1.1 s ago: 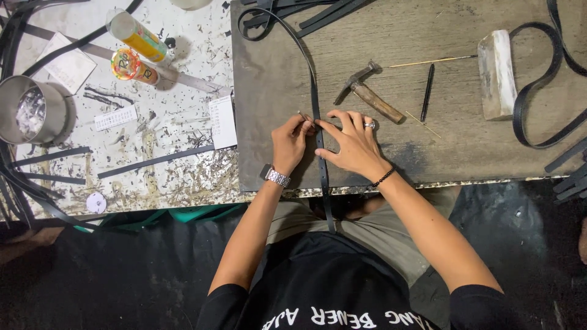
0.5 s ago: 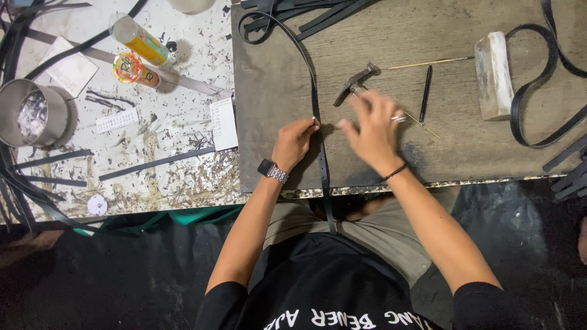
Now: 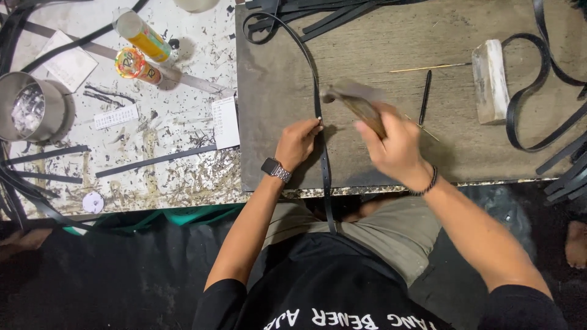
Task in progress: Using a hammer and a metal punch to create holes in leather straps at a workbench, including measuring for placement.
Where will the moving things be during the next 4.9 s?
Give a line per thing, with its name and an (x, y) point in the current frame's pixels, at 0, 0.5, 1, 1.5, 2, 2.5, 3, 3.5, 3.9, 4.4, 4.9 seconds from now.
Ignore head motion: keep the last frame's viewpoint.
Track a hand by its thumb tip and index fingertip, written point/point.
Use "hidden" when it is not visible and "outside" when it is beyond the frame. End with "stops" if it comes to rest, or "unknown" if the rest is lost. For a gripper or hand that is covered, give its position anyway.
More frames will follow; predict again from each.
wooden-handled hammer: (361, 108) (367, 102) (358, 105) (358, 105) (358, 105) (358, 105) (358, 107) (353, 109) (352, 122) (370, 106) (368, 111)
thin metal punch: (320, 122) (318, 120) (304, 113) (300, 114) (304, 115) (309, 116) (312, 118) (313, 119) (316, 125) (308, 120) (283, 114)
left hand: (316, 128)/(320, 124) (316, 128)/(319, 125) (306, 114)/(310, 116) (303, 116)/(306, 120) (305, 118)/(308, 124) (308, 122)/(310, 123) (310, 125)/(313, 126) (313, 125)/(313, 122) (313, 126)/(316, 128) (310, 118)/(310, 117) (292, 124)/(291, 146)
right hand: (363, 126)/(366, 116) (360, 114)/(371, 99) (317, 148)/(321, 120) (317, 148)/(319, 126) (317, 148)/(320, 126) (318, 148)/(321, 128) (352, 122)/(361, 103) (356, 119)/(361, 121) (354, 136)/(360, 135) (366, 115)/(377, 111) (359, 128)/(368, 113)

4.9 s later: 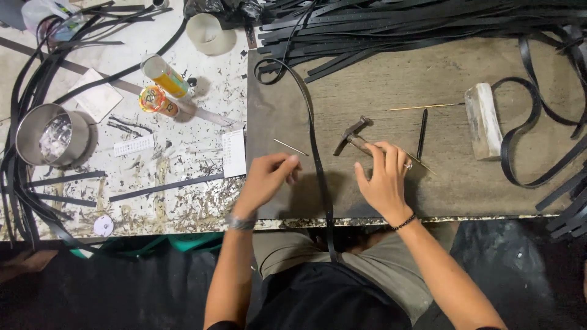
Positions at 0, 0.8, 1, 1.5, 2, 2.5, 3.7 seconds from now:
thin metal punch: (291, 148) (291, 148) (291, 148) (281, 153) (294, 144) (306, 145) (316, 151)
left hand: (295, 158)/(294, 178) (292, 152)/(286, 166) (290, 150)/(279, 165) (285, 156)/(280, 164) (298, 155)/(298, 145) (311, 148)/(309, 144) (318, 156)/(317, 150)
right hand: (359, 162)/(367, 149) (367, 167)/(368, 164) (322, 177)/(321, 169) (321, 173)/(321, 169) (322, 178)/(319, 173) (319, 177)/(318, 168) (362, 158)/(374, 154)

